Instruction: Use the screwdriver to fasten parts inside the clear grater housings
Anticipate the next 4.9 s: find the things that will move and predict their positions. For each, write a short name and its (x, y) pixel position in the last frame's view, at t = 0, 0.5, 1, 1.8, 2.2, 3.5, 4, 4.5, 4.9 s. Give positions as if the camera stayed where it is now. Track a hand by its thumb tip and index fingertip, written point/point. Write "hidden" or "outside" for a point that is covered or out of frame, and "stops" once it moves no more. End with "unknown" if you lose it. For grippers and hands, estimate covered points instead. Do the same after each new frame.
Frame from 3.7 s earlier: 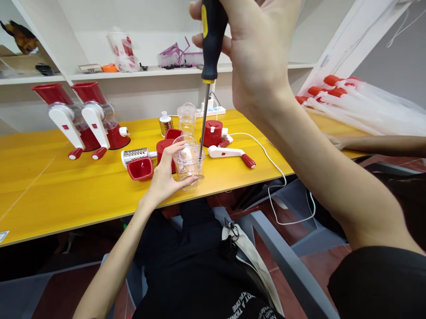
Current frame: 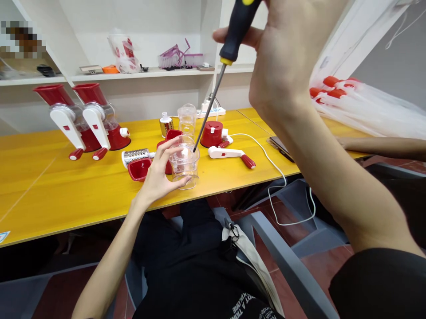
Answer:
black and yellow screwdriver: (227, 58) (226, 63) (219, 68) (201, 71) (192, 70) (185, 71) stops
left hand: (194, 177)/(187, 150) (183, 171)/(188, 159) (190, 170)/(183, 154) (191, 172)/(184, 152) (191, 172)/(181, 145) (187, 174)/(173, 143) stops

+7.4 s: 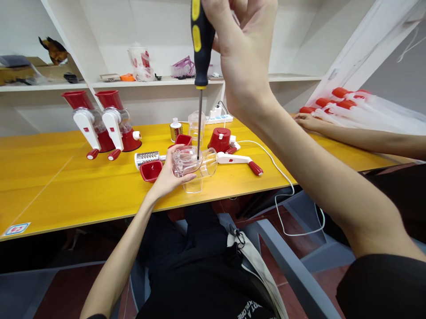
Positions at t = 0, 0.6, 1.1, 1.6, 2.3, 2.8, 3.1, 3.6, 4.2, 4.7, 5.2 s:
right hand: outside outside outside outside outside outside outside outside outside outside (207, 2)/outside

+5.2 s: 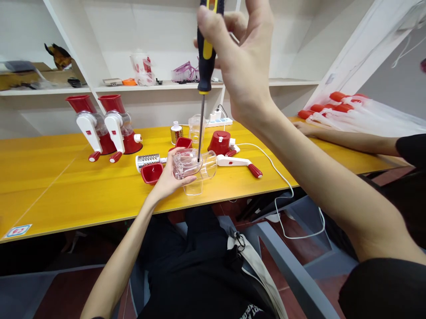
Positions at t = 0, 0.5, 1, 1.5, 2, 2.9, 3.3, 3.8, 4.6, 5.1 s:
black and yellow screwdriver: (204, 88) (209, 86) (230, 89) (227, 103) (230, 107) (227, 103) (237, 100) stops
right hand: (207, 15)/outside (212, 18)/outside (260, 5)/outside unknown

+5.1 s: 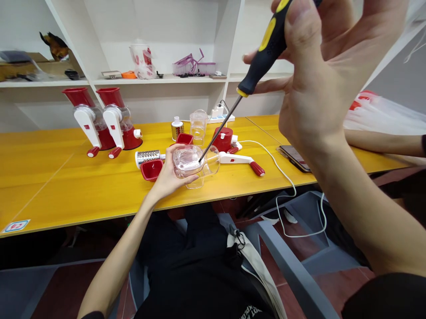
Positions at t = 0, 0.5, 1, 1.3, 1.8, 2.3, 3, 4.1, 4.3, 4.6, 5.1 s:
black and yellow screwdriver: (244, 90) (240, 91) (240, 90) (242, 89) (240, 90) (225, 93) (235, 85) (240, 84) (256, 80) (277, 86) (267, 95)
left hand: (200, 179)/(184, 147) (200, 179)/(184, 148) (200, 179)/(184, 148) (200, 179)/(185, 148) (200, 179)/(184, 147) (202, 179)/(187, 149) (201, 179)/(186, 148) (205, 168)/(197, 143) (201, 170)/(193, 139) (198, 174)/(190, 142) (209, 172)/(204, 145)
right hand: (294, 10)/outside (296, 2)/outside stops

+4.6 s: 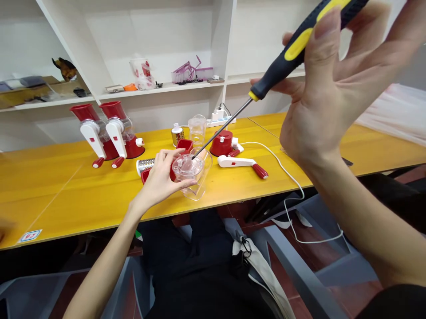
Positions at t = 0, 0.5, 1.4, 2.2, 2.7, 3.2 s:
black and yellow screwdriver: (256, 93) (246, 103) (252, 127) (262, 111) (264, 87) (208, 99)
clear plastic grater housing: (192, 173) (197, 171) (200, 175) stops
left hand: (194, 182)/(185, 150) (205, 178)/(199, 151) (208, 179)/(195, 154) (204, 180)/(199, 155) (205, 181)/(197, 154) (208, 180)/(195, 160)

